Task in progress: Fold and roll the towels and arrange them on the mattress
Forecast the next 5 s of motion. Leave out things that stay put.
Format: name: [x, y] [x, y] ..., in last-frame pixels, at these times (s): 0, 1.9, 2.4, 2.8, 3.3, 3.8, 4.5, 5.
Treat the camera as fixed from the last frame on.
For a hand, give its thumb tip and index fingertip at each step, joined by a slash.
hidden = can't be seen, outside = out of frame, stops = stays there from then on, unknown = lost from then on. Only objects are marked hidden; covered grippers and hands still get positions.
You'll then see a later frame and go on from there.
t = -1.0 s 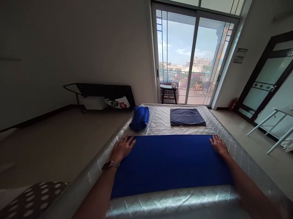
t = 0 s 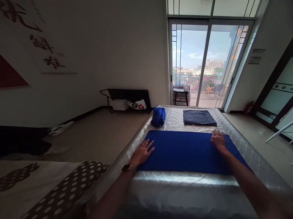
blue towel: [189, 151] [189, 151] [189, 142] [189, 151] [184, 147] [166, 156] [166, 153] [222, 134]
right hand: [212, 136]/[212, 131] [226, 136]/[223, 133] [227, 136]/[223, 135] [227, 135]/[225, 135] [208, 125]/[205, 125] [151, 126]/[148, 127] [161, 123]/[160, 122] [238, 98]/[237, 98]

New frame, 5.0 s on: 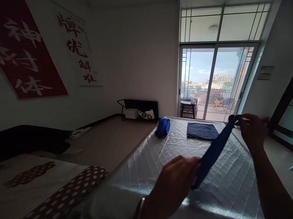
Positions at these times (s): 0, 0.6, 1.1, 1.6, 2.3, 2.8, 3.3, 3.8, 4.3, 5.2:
blue towel: [215, 151] [201, 196] [200, 201] [208, 200] [227, 162] [180, 163] [180, 163] [187, 189] [190, 151] [187, 169]
left hand: [199, 167]/[203, 161] [167, 184]/[168, 188] [164, 192]/[165, 195] [168, 187]/[170, 183] [210, 179]/[226, 180] [154, 180]/[156, 179] [152, 178]/[153, 176] [143, 155]/[143, 151] [165, 124]/[164, 125] [155, 179]/[156, 180]
right hand: [236, 115]/[237, 115] [195, 157]/[193, 158] [193, 159]/[192, 158] [208, 149]/[208, 144] [224, 114]/[220, 110] [197, 177]/[196, 170] [209, 185]/[204, 185] [246, 182]/[239, 174] [220, 133]/[219, 133] [215, 198]/[212, 197]

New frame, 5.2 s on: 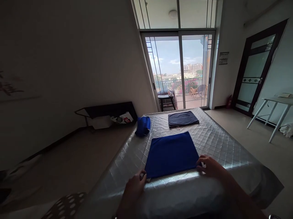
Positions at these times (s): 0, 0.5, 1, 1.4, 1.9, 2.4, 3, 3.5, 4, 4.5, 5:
left hand: [145, 174]/[146, 175] [192, 160]/[191, 152] [154, 171]/[153, 162] [154, 169]/[150, 161] [189, 143]/[186, 139] [158, 145]/[153, 142] [156, 148]/[152, 144] [180, 140]/[181, 136] unknown
right hand: [197, 166]/[195, 165] [188, 158]/[187, 149] [187, 156]/[189, 148] [183, 143]/[184, 138] [187, 144]/[186, 138] [186, 143]/[187, 138] [183, 137]/[185, 132] [183, 137]/[184, 133] [183, 136]/[184, 133] [156, 163]/[158, 156] [158, 163]/[155, 158]

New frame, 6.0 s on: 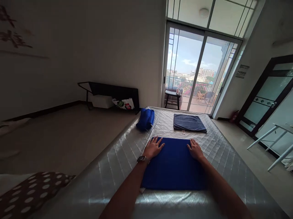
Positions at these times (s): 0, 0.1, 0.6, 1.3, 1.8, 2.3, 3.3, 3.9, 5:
blue towel: [175, 162] [175, 162] [175, 162] [175, 162] [175, 162] [176, 165] [206, 194] [197, 101] [190, 122]
left hand: [164, 143]/[162, 138] [163, 143]/[161, 137] [180, 150]/[180, 143] [154, 157]/[150, 148] [165, 166]/[167, 156] [145, 191]/[146, 183] [145, 160]/[147, 152] [177, 93]/[177, 93] [150, 123]/[144, 122]
right hand: [188, 144]/[190, 139] [188, 144]/[190, 139] [189, 145]/[190, 140] [191, 146]/[191, 140] [193, 181]/[190, 169] [204, 187]/[198, 188] [264, 172]/[257, 164] [220, 98]/[218, 97] [206, 130]/[204, 128]

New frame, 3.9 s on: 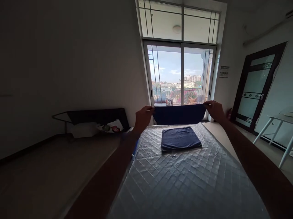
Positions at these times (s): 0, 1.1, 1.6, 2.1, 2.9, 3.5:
blue towel: [179, 114] [180, 137] stops
blue towel: [136, 146] [129, 143] [128, 144] [145, 148] outside outside
left hand: [153, 109]/[154, 110] [131, 151]/[124, 150] [124, 150]/[124, 150] [135, 148]/[138, 145] outside outside
right hand: [204, 105]/[202, 105] [201, 142]/[198, 140] [201, 142]/[199, 141] [187, 157]/[184, 157] outside unknown

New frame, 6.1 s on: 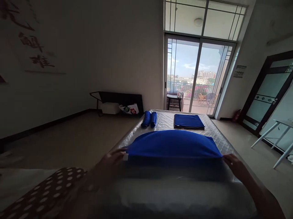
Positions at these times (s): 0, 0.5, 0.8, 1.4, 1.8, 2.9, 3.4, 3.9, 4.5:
blue towel: [174, 146] [175, 152] stops
right hand: [223, 156]/[222, 158] [218, 156]/[217, 160] [209, 140]/[208, 139] [209, 142]/[209, 139] [200, 138]/[200, 135] [207, 139]/[208, 136] [182, 144]/[183, 138] [209, 139]/[210, 135] [176, 157]/[179, 148]

